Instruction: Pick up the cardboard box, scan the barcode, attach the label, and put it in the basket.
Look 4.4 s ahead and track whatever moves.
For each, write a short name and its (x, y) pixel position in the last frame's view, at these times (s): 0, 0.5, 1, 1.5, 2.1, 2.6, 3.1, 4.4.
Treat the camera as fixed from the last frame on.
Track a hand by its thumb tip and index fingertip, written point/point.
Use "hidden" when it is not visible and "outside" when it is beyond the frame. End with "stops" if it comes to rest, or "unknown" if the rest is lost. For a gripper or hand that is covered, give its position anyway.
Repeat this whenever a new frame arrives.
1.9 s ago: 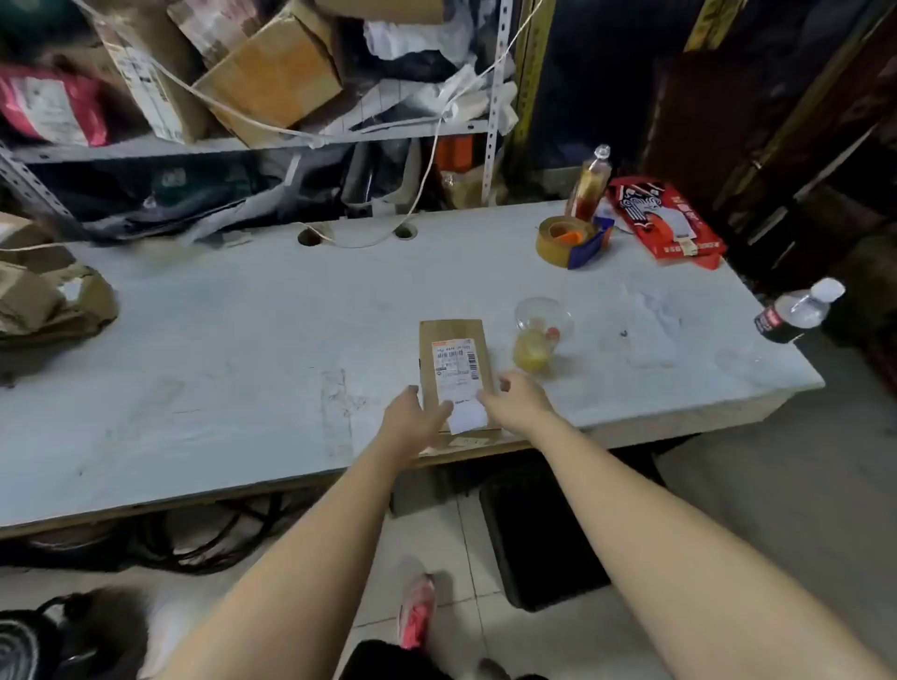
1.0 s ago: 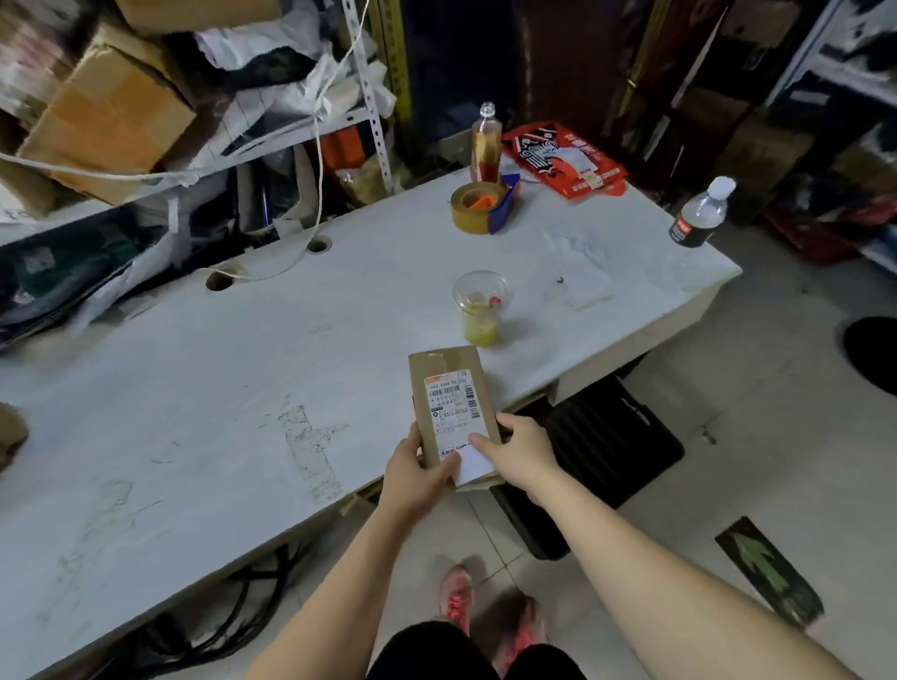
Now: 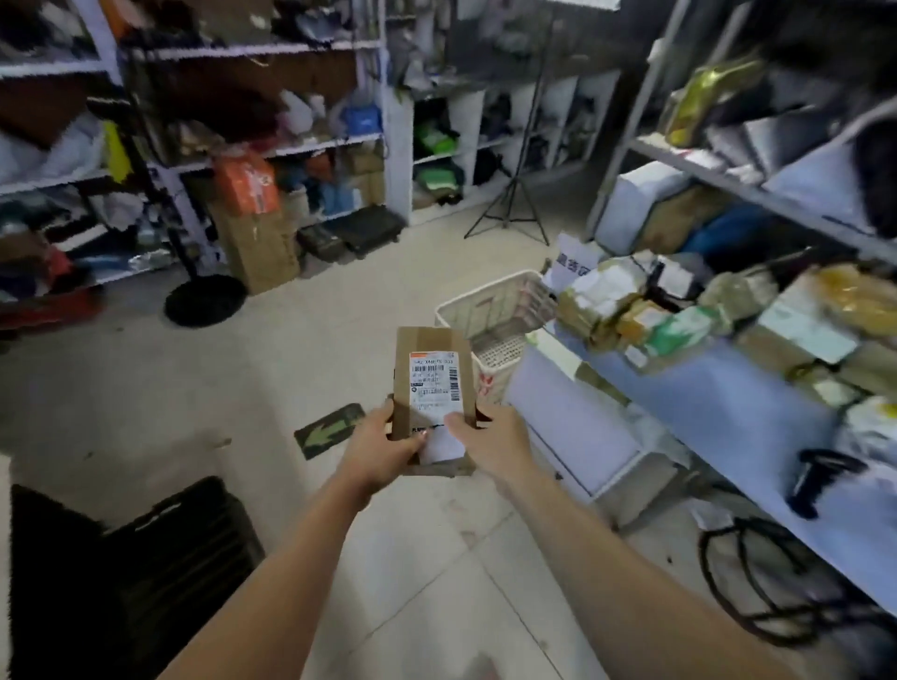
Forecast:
flat brown cardboard box: (435, 397) (715, 384) (780, 393) (788, 405) (783, 402) stops
black barcode scanner: (817, 477) (817, 477) (817, 477) (817, 477) (819, 473) (870, 443) (891, 416) outside
left hand: (425, 439)/(424, 412) (682, 411)/(693, 388) (750, 412)/(756, 395) (770, 426)/(767, 409) (765, 424)/(763, 408) (769, 423)/(763, 405) (772, 421)/(767, 406) (764, 424)/(763, 404)
right hand: (451, 417)/(450, 416) (710, 413)/(712, 411) (780, 409)/(787, 410) (786, 423)/(789, 425) (807, 470)/(832, 478) (854, 421)/(857, 435) (874, 388)/(866, 418) outside

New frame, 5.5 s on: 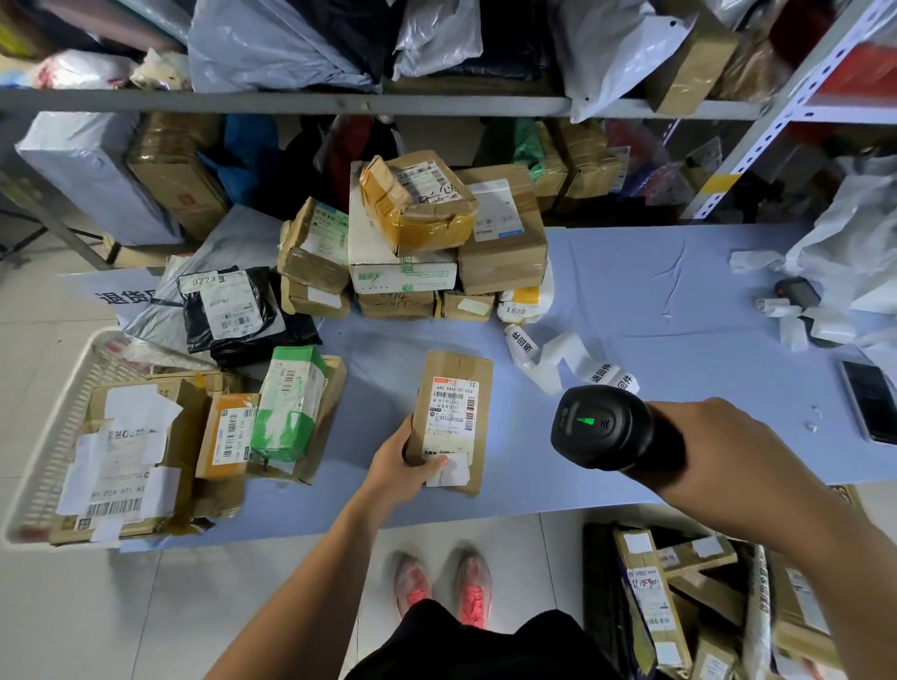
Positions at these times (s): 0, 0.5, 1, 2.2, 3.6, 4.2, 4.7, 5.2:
black barcode scanner: (617, 433) (593, 415) (560, 440) (575, 437) stops
strip of white sticker labels: (570, 356) (570, 356) (570, 356) (579, 354) (551, 361) (537, 350) (535, 364) (579, 368)
white return sticker: hidden hidden hidden hidden hidden (536, 298) (492, 308) (477, 337)
left hand: (442, 462)/(440, 423) (445, 462)/(442, 424) (476, 450)/(446, 431) (481, 377)/(461, 351) (559, 317)/(554, 298) (519, 298)/(529, 312) (475, 314)/(477, 316) (488, 347)/(426, 312)
right hand: (607, 451)/(628, 467) (575, 451)/(593, 450) (557, 461)/(571, 440) (543, 354)/(550, 363) (564, 311)/(561, 335) (572, 315)/(569, 335) (536, 296)/(537, 305) (490, 326)/(495, 309)

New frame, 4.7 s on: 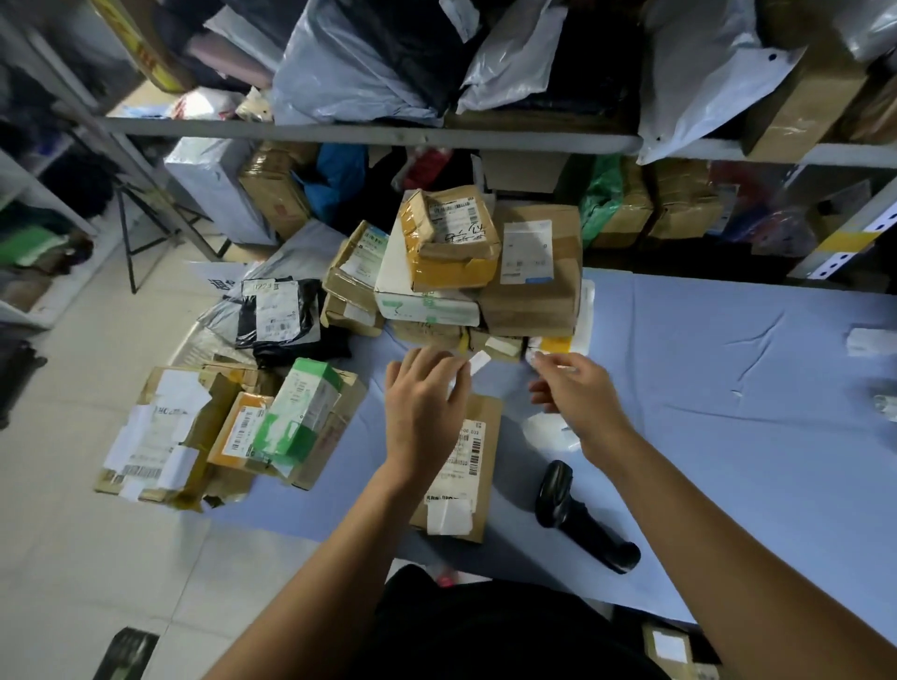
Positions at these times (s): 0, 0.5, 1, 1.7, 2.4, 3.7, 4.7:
flat brown cardboard box: (458, 468) (458, 468) (458, 468) (462, 469) (434, 476) outside (152, 399)
strip of white sticker labels: (551, 421) (606, 439) stops
white return sticker: (478, 362) (466, 387) (458, 400) (458, 407) (426, 419) outside (135, 364)
left hand: (458, 366)/(460, 368) (466, 402)/(420, 352) (450, 395)/(452, 382) (436, 419)/(423, 407) (419, 499)/(400, 446) outside (109, 407)/(121, 375)
right hand: (536, 355)/(541, 364) (481, 378)/(492, 361) (472, 400)/(477, 396) (472, 419)/(501, 408) (426, 491)/(446, 458) outside (116, 396)/(136, 375)

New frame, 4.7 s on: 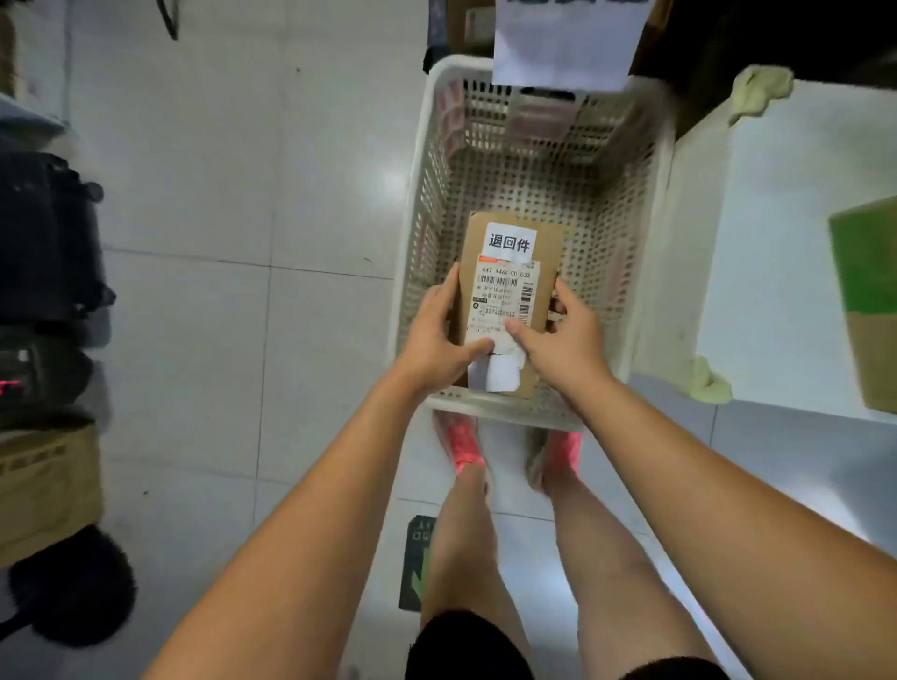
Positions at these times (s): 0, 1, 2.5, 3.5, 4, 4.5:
flat brown cardboard box: (505, 303) (467, 324) hidden hidden hidden hidden
white return sticker: (509, 244) (467, 296) hidden hidden hidden hidden
left hand: (492, 347)/(462, 267) (458, 342)/(446, 305) unknown
right hand: (502, 323)/(528, 274) (467, 337)/(484, 311) unknown

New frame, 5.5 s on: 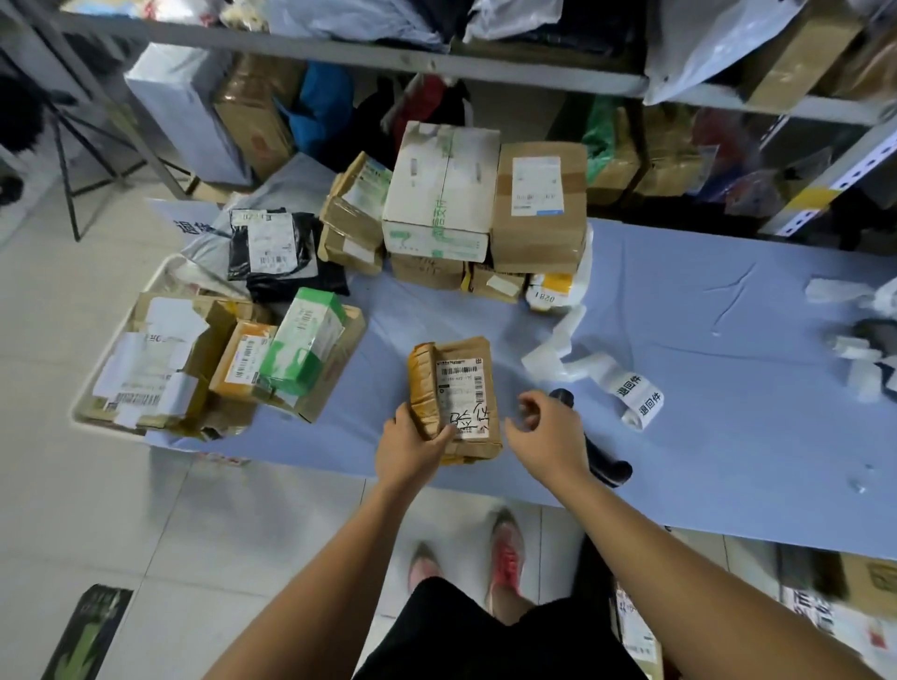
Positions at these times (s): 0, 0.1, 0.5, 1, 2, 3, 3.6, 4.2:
black barcode scanner: (591, 446) (577, 438) (569, 428) (516, 393) (541, 394) (550, 449) stops
left hand: (454, 424)/(421, 415) (456, 422)/(420, 413) (457, 422)/(423, 416) (458, 422)/(422, 415) (459, 423)/(427, 416) (503, 386)/(489, 378) (639, 373)/(633, 380) (618, 365)/(625, 380)
right hand: (506, 417)/(519, 397) (536, 433)/(552, 399) (568, 449)/(579, 429) (494, 382)/(503, 409) (518, 392)/(530, 422) (609, 423)/(615, 394) (636, 366)/(636, 344) (631, 364)/(635, 345)

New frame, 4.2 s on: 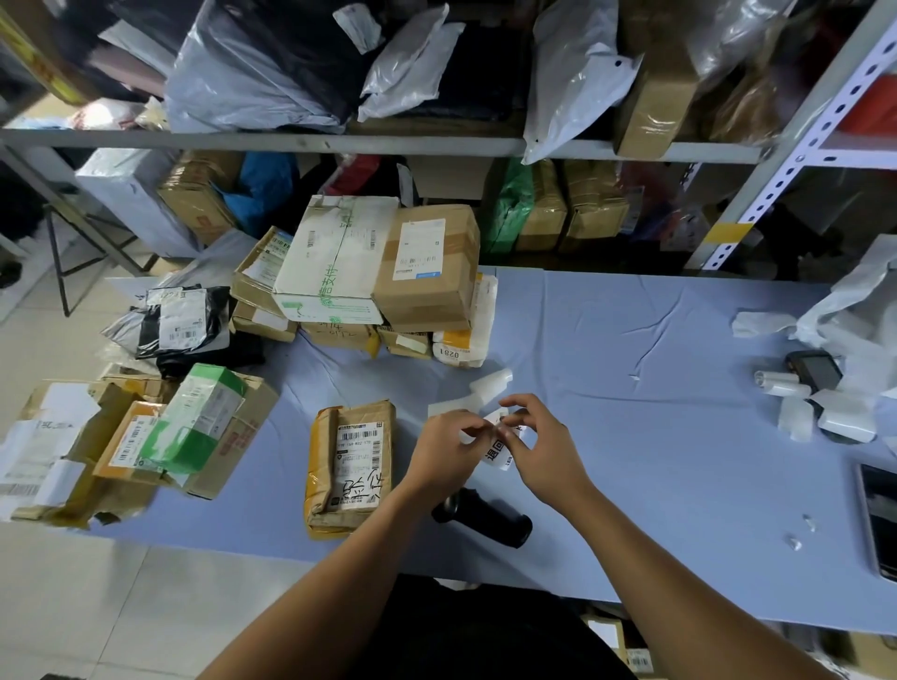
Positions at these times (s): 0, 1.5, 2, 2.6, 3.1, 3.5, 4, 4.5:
strip of white sticker labels: (491, 423) (487, 427) (514, 422) (513, 430) stops
white return sticker: hidden hidden (428, 410) (356, 426) (351, 426) (361, 413) (371, 418) (363, 418)
left hand: (490, 428)/(495, 445) (481, 429)/(479, 444) (413, 403)/(407, 424) (348, 427)/(341, 407) (336, 422)/(334, 415) (344, 409)/(343, 412) (356, 418)/(358, 413) (334, 474)/(315, 448)
right hand: (503, 426)/(502, 406) (491, 427)/(488, 409) (536, 437)/(530, 418) (376, 422)/(384, 401) (365, 424)/(377, 418) (371, 406)/(377, 403) (369, 418)/(375, 406) (364, 466)/(371, 452)

